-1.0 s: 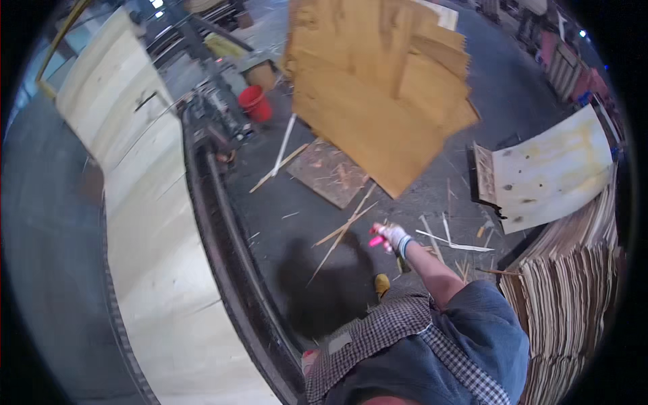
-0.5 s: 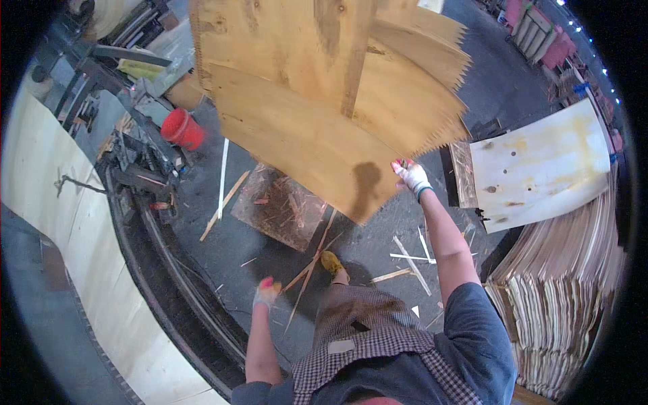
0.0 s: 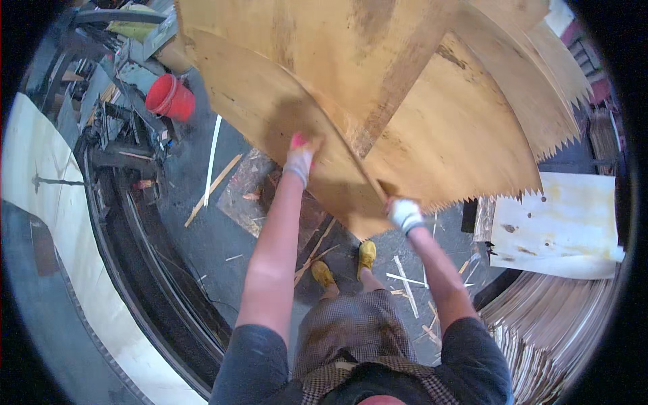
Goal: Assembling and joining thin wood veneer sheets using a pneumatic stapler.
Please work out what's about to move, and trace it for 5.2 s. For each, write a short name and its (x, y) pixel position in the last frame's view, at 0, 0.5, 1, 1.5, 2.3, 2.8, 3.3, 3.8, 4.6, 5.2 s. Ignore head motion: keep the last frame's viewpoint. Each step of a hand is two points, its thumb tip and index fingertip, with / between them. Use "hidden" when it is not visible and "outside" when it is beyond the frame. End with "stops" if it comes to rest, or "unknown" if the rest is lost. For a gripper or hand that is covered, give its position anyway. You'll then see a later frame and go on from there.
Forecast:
narrow orange veneer sheet: (283, 132) (251, 195) (165, 303) (187, 397) stops
wide serrated veneer sheet with dark streaks: (354, 56) (354, 56) (354, 56) (354, 56) (297, 23) (185, 89) (72, 159) (220, 385) outside outside
left hand: (320, 138)/(303, 134) (252, 218)/(253, 210) (181, 402)/(179, 391) (210, 373)/(219, 370) (348, 78)/(339, 73) (200, 221)/(187, 207) (143, 344)/(101, 340) outside unknown
right hand: (389, 207)/(392, 208) (375, 288)/(375, 273) (293, 343)/(265, 332) (320, 158)/(316, 179) (438, 46)/(418, 52) (312, 97)/(311, 85) (212, 241)/(214, 244) (207, 369)/(216, 367) outside outside

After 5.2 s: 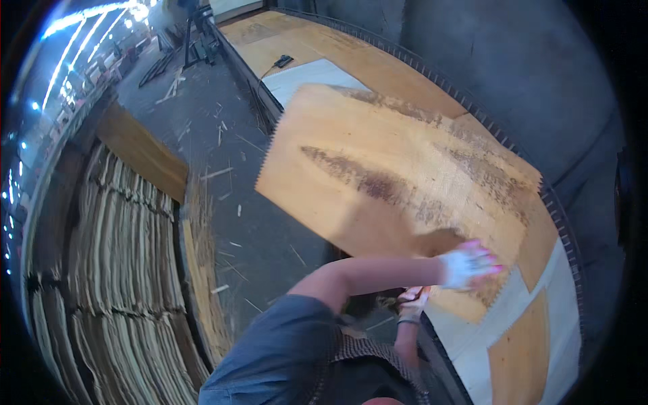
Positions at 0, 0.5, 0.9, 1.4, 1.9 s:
wide serrated veneer sheet with dark streaks: (395, 187) (372, 188) (366, 166) (347, 144) (325, 98)
left hand: (475, 285)/(498, 267) (237, 224)/(230, 217) (286, 147)/(293, 147) (282, 107)/(288, 104) (270, 88)/(270, 88)
right hand: (433, 287)/(422, 290) (418, 265)/(414, 269) (445, 273)/(441, 277) (372, 282)/(366, 281) (325, 173)/(322, 175)

